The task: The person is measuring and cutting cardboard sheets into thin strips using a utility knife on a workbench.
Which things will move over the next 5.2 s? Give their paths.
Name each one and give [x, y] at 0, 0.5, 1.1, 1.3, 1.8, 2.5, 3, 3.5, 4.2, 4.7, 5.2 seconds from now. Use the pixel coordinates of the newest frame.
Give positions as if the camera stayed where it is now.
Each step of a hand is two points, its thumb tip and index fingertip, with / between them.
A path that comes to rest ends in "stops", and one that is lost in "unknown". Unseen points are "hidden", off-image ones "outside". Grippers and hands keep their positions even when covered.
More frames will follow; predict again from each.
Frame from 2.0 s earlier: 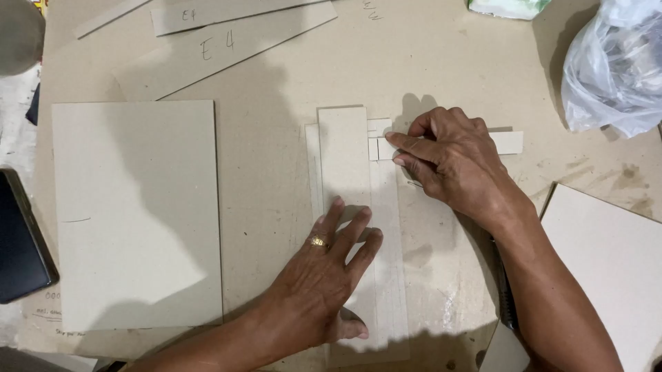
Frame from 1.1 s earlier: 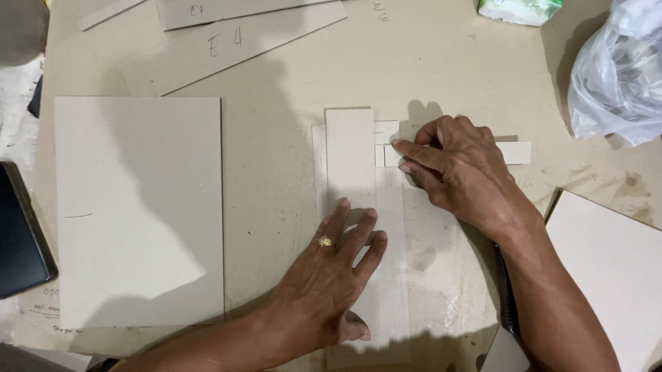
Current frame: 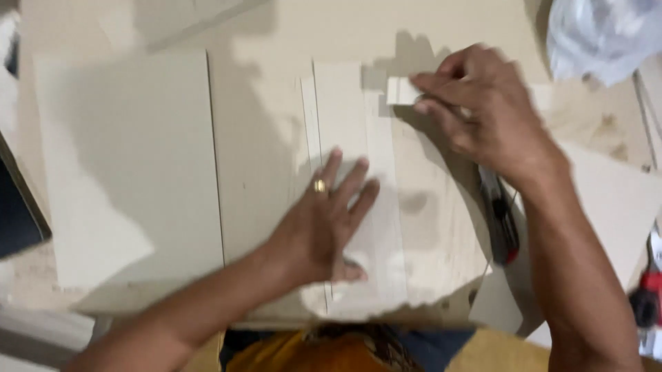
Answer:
short cardboard gauge strip with pen marks: [468, 94] [456, 270] [448, 267] [447, 266] [445, 265] [569, 238] [573, 225] stops
utility knife: [496, 207] [496, 207] [496, 207] [496, 207] [496, 207] [496, 207] [491, 205] [410, 157] [391, 114] [379, 114] [371, 119]
left hand: [367, 279]/[376, 180] [361, 276]/[373, 179] [373, 276]/[371, 187] [372, 276]/[372, 186] [372, 285]/[372, 183] [361, 254]/[377, 172] [357, 235]/[359, 144] [362, 238]/[360, 136] [364, 237]/[357, 134] [364, 247]/[357, 131] [363, 257]/[357, 132]
right hand: [418, 107]/[413, 79] [410, 293]/[404, 266] [405, 286]/[392, 263] [404, 286]/[391, 262] [405, 286]/[391, 261] [544, 227]/[546, 203] [480, 209]/[518, 177] [406, 172]/[422, 138] [397, 136]/[403, 98] [380, 135]/[390, 105] [371, 138]/[378, 102]

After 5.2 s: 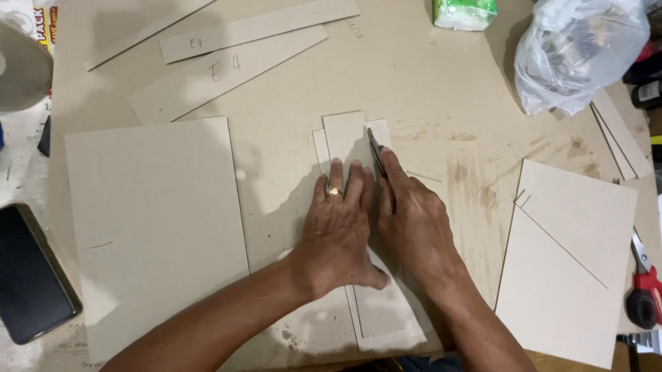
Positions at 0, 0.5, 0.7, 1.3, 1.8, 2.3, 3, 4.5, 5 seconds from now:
utility knife: [384, 170] [400, 263] [407, 306] outside [428, 250] [395, 179] [387, 179] outside [398, 190]
left hand: [386, 293]/[366, 178] [371, 281]/[368, 171] [385, 289]/[370, 173] [382, 287]/[366, 169] [388, 300]/[369, 186] [385, 296]/[368, 180] [386, 292]/[367, 178] [383, 288]/[367, 171] [388, 297]/[368, 184]
right hand: [382, 184]/[383, 152] [402, 280]/[405, 242] [408, 334]/[415, 291] outside/[424, 368] [422, 259]/[429, 222] [393, 186]/[392, 156] [388, 186]/[386, 154] outside/[468, 355] [398, 199]/[400, 163]

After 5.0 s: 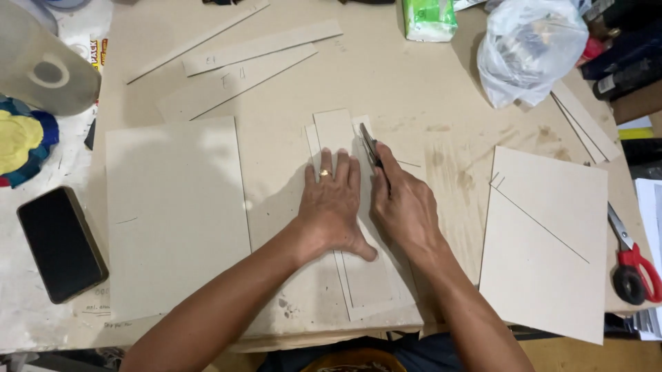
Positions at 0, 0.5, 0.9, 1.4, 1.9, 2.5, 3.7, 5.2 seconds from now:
utility knife: [376, 163] [369, 157] [371, 175] [407, 327] [440, 278] [371, 160] [412, 344] [431, 279]
left hand: [373, 262]/[354, 165] [372, 262]/[355, 165] [377, 261]/[351, 166] [371, 262]/[355, 159] [374, 258]/[357, 155] [375, 261]/[353, 165] [371, 261]/[354, 157] [384, 281]/[381, 257]
right hand: [379, 174]/[380, 145] [370, 165]/[368, 138] [369, 180]/[369, 151] [405, 361]/[406, 313] [441, 302]/[446, 266] [374, 167]/[371, 140] outside/[413, 329] [401, 298]/[415, 265]

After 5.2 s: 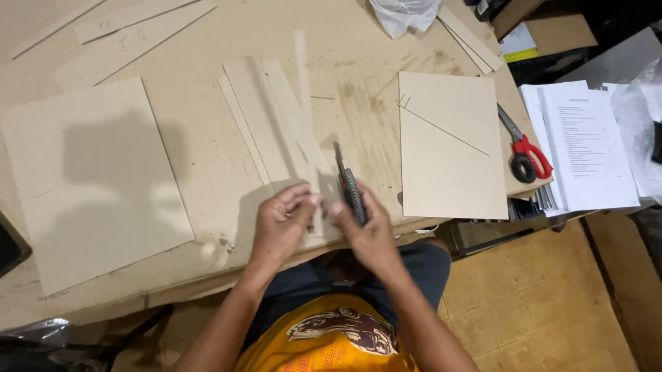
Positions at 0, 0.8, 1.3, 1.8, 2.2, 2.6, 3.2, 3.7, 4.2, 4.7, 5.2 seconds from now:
short cardboard gauge strip with pen marks: [448, 124] [387, 168] [341, 210] [334, 207] [332, 207] [378, 190] [407, 199] [448, 167] [460, 169] [324, 206] [454, 227]
utility knife: [351, 188] [355, 171] [355, 171] [355, 171] [355, 171] [355, 171] [350, 168] [402, 121] [416, 142] stops
long plain cardboard strip: [274, 145] [274, 145] [274, 145] [274, 145] [274, 145] [274, 145] [274, 145] [274, 145] [274, 145] [268, 136] [396, 141]
thin cardboard strip: [307, 132] [270, 133] [273, 140] [260, 141] [260, 140] [173, 75] [34, 40] [27, 40] [17, 41] hidden hidden
wide cardboard strip marked E4: [134, 42] [134, 42] [134, 42] [134, 42] [134, 42] [134, 42] [134, 42] [131, 32] [118, 113] [197, 180] [207, 194]
narrow labelled cardboard strip: [145, 12] [145, 12] [145, 12] [145, 12] [145, 12] [145, 12] [145, 12] outside hidden hidden hidden
cardboard sliver offcut: hidden hidden hidden hidden hidden hidden hidden hidden hidden [286, 133] [294, 147]
left hand: [313, 202]/[310, 185] [274, 221]/[264, 187] [270, 228]/[268, 194] [264, 229]/[262, 194] [263, 228]/[261, 195] [171, 129]/[176, 110] [145, 60]/[115, 38] [110, 24]/[115, 11] [112, 102]/[93, 136] [180, 201]/[168, 181] [316, 169]/[291, 139]
right hand: [325, 208]/[336, 181] [379, 165]/[372, 162] [309, 213]/[300, 194] [304, 208]/[292, 192] [302, 209]/[291, 194] [359, 197]/[363, 168] [381, 197]/[384, 162] [425, 159]/[434, 136] [434, 167]/[456, 138] [296, 218]/[319, 166] [429, 202]/[427, 196]

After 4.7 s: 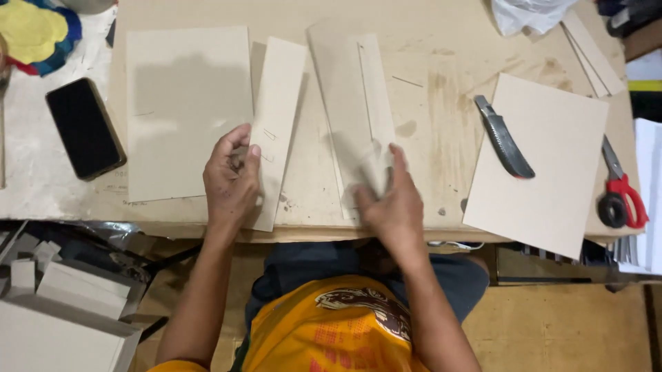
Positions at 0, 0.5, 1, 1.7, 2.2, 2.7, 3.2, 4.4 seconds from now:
short cardboard gauge strip with pen marks: [385, 191] [517, 249] [553, 288] [518, 286] [527, 252] [512, 263] [518, 253] [437, 254]
long plain cardboard strip: [346, 109] [478, 144] [533, 176] [493, 176] [496, 145] [474, 157] [463, 158] [463, 158]
wide cardboard strip marked E4: [273, 134] [278, 150] [278, 150] [278, 150] [288, 141] [361, 126] [381, 128] [365, 137]
cardboard sliver offcut: [367, 109] [369, 125] [384, 141] hidden hidden [495, 83] stops
left hand: [253, 150]/[246, 129] [383, 152]/[368, 116] [359, 173]/[365, 190] [306, 233]/[300, 227] [275, 195]/[270, 173] [336, 172]/[341, 150] [340, 185]/[352, 165] [368, 204]/[371, 186]
right hand: [354, 195]/[389, 150] [497, 216]/[494, 209] [538, 255]/[541, 263] [504, 260]/[500, 244] [511, 228]/[509, 227] [496, 237]/[495, 221] [495, 221]/[505, 215] [406, 240]/[405, 231]

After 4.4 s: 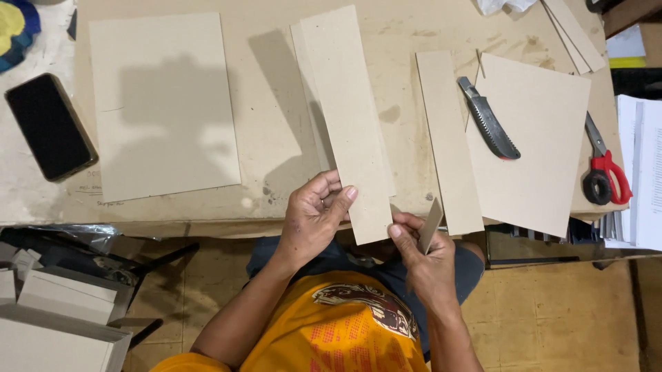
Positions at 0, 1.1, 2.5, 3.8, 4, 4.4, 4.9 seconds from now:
short cardboard gauge strip with pen marks: [426, 240] [478, 221] [370, 198] [402, 202] [416, 192] [383, 204] [406, 195]
long plain cardboard strip: [450, 142] [445, 138] [347, 110] [358, 107] [354, 105] [354, 105] [360, 100]
wide cardboard strip marked E4: [349, 124] [346, 103] [206, 108] [310, 177] [324, 175] [240, 139] [260, 109]
left hand: [353, 192]/[357, 174] [343, 133]/[325, 105] [238, 178]/[229, 162] [313, 217]/[313, 208] [329, 218]/[329, 208] [281, 200]/[277, 186] [272, 175]/[264, 157]
right hand: [395, 227]/[393, 218] [439, 214]/[487, 186] [335, 195]/[362, 165] [384, 202]/[388, 163] [392, 183]/[403, 153] [350, 200]/[363, 168] [369, 187]/[392, 159]

